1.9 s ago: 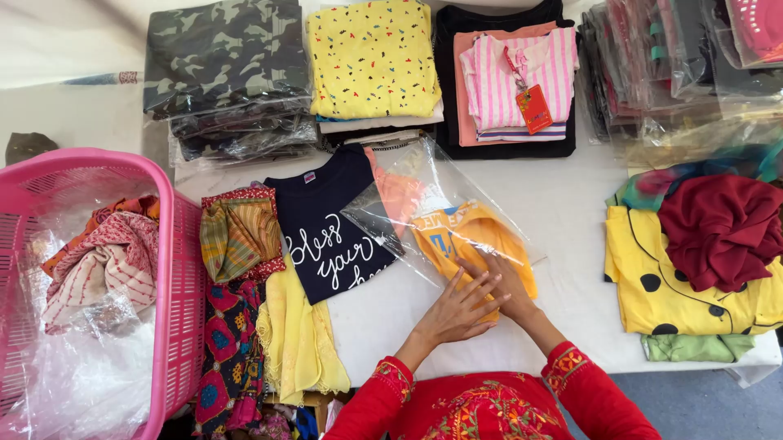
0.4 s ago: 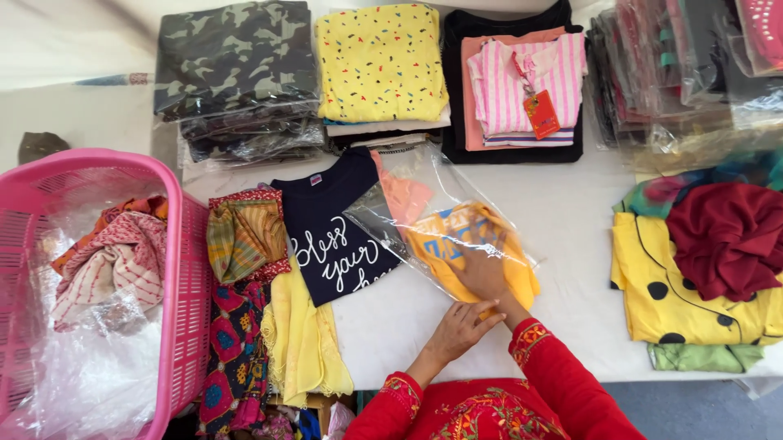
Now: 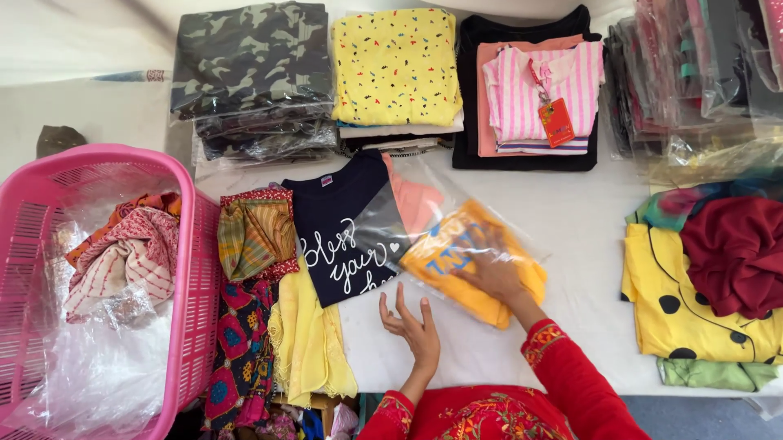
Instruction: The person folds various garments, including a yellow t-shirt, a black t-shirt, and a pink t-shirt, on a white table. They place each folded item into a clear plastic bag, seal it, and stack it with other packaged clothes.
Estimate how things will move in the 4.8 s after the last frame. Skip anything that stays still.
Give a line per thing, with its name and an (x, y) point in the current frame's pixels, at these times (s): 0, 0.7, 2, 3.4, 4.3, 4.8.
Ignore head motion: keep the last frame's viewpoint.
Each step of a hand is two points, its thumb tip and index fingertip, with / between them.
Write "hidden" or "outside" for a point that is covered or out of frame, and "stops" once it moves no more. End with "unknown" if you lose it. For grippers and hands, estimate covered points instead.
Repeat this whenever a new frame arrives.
orange-yellow printed t-shirt: (473, 260) (475, 268) (501, 267) (472, 247) (482, 256) (481, 252)
clear plastic bag: (443, 235) (435, 237) (511, 271) (479, 260) stops
left hand: (427, 302)/(404, 286) (450, 296)/(421, 280) (512, 322)/(503, 303) (443, 286)/(445, 288) (456, 293)/(453, 288) (457, 296)/(452, 291)
right hand: (452, 274)/(455, 240) (447, 282)/(450, 248) (479, 280)/(472, 243) (479, 316)/(475, 290) (474, 316)/(461, 290) (468, 244)/(488, 219)

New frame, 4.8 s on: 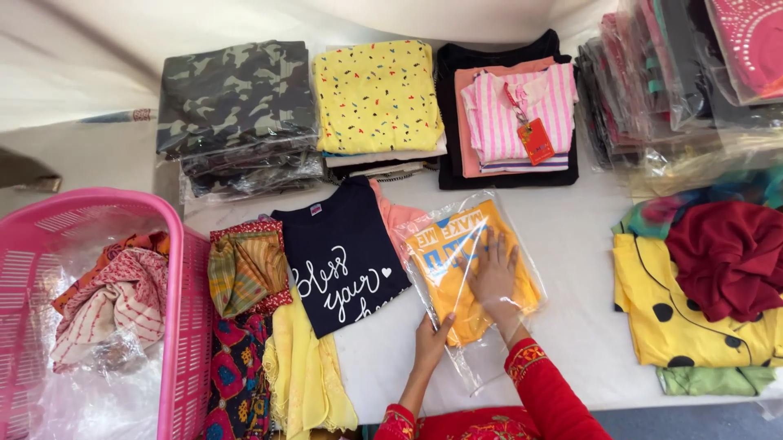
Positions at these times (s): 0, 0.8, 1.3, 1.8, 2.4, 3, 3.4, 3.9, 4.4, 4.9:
orange-yellow printed t-shirt: (472, 269) (468, 260) (472, 261) (476, 264) (476, 263) (477, 265) (483, 252) (482, 249) (482, 267) (483, 266)
clear plastic bag: (472, 281) (478, 281) (479, 282) (483, 283) (479, 282) (480, 279) (486, 262) (485, 256) (483, 269) (483, 267)
left hand: (451, 315)/(446, 309) (452, 314)/(445, 307) (448, 312)/(444, 306) (451, 313)/(445, 307) (442, 341)/(429, 321) (437, 343)/(434, 337) (429, 311)/(428, 306) (425, 304)/(424, 297) (432, 338)/(430, 333) (443, 317)/(432, 294)
right hand: (460, 261)/(478, 236) (489, 296)/(510, 270) (511, 312)/(507, 281) (549, 352)/(553, 350) (556, 314)/(551, 312) (558, 319)/(554, 313) (562, 296)/(560, 287) (562, 294)/(558, 284) (552, 323)/(549, 316) (524, 301)/(535, 275)

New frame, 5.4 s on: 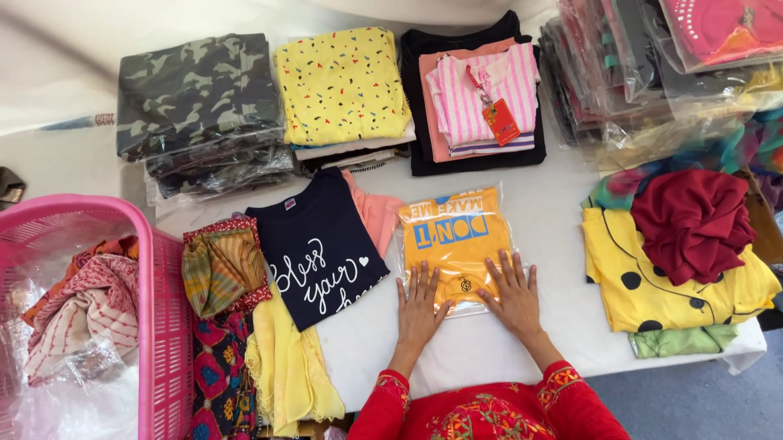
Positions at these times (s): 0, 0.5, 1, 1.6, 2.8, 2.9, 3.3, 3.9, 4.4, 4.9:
orange-yellow printed t-shirt: (456, 247) (460, 251) (463, 248) (461, 249) (621, 293) (673, 292) outside outside outside outside
clear plastic bag: (456, 249) (459, 251) (464, 249) (461, 250) (621, 296) (673, 294) outside outside outside outside
left hand: (453, 301)/(435, 267) (434, 294)/(431, 274) (412, 301)/(399, 286) (415, 306)/(400, 288) (538, 314)/(532, 299) (582, 313)/(574, 293) (730, 93)/(717, 66) outside outside (696, 2)/outside
right hand: (479, 291)/(489, 257) (508, 276)/(527, 252) (527, 279)/(542, 276) (524, 279)/(525, 277) (716, 325)/(710, 314) (781, 333)/(777, 321) outside outside outside outside

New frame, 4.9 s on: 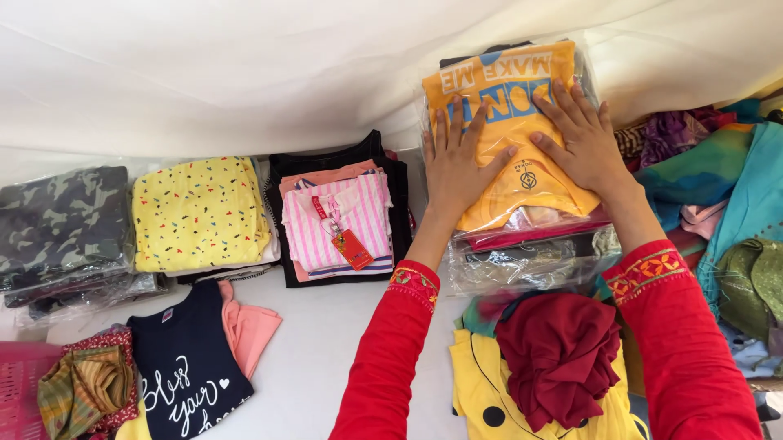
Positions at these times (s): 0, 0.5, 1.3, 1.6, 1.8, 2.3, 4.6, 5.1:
orange-yellow printed t-shirt: (514, 134) (525, 137) (521, 165) stops
clear plastic bag: (514, 137) (527, 139) (526, 164) stops
left hand: (514, 152)/(483, 102) (438, 170)/(429, 130) (294, 439)/(307, 421) outside outside outside unknown
right hand: (532, 138)/(536, 98) (557, 138)/(560, 95) (553, 173)/(563, 138) (481, 255)/(499, 226) (366, 373)/(363, 355) outside/(307, 403) stops

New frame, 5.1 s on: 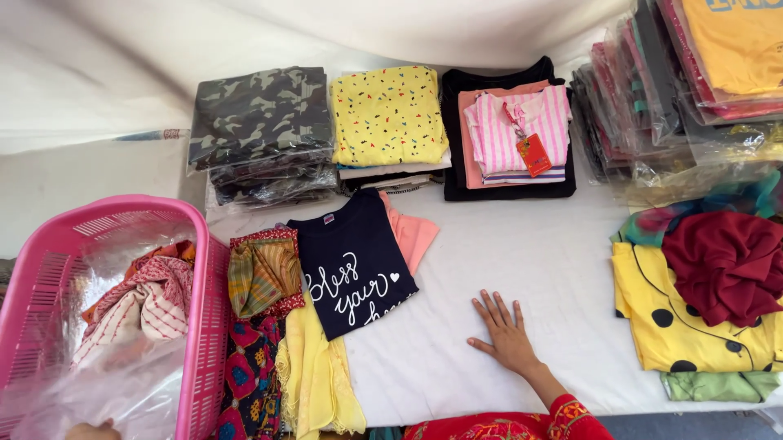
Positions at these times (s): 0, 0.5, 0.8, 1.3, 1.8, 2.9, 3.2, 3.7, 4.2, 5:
clear plastic bag: hidden (51, 400) (307, 220) (350, 293) (379, 322) (446, 334) (431, 348) (450, 325) (456, 328) (429, 334)
right hand: (467, 342)/(476, 300) (465, 340)/(474, 298) (472, 327)/(478, 293) (499, 292)/(475, 284) (436, 303)/(436, 288) (538, 334)/(559, 314) (471, 381)/(465, 376) (495, 319)/(508, 282) (495, 323)/(509, 286) (504, 334)/(516, 307)

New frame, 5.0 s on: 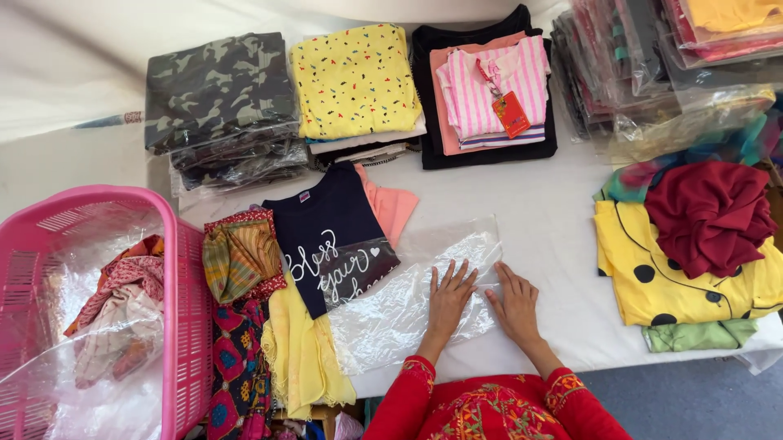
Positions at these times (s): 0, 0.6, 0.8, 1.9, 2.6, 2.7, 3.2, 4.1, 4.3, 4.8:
clear plastic bag: (414, 297) (410, 300) (409, 296) (402, 305) (411, 315) (410, 315) (414, 300) (486, 301) stops
navy t-shirt with white lettering: (328, 238) (328, 238) (328, 238) (328, 238) (328, 238) (328, 238) (328, 238) (328, 238) (322, 228) (300, 230)
left hand: (476, 289)/(477, 269) (445, 242)/(428, 217) (435, 236)/(421, 235) (494, 340)/(484, 328) (468, 322)/(476, 312) (466, 315)/(465, 303) (476, 311)/(454, 272) (381, 276)/(363, 245) (379, 273)/(371, 248) (325, 270)/(321, 271)
right hand: (488, 291)/(498, 264) (490, 285)/(510, 245) (493, 273)/(492, 245) (466, 280)/(462, 261) (458, 285)/(442, 268) (460, 289)/(448, 281) (451, 281)/(446, 262) (510, 300)/(518, 259) stops

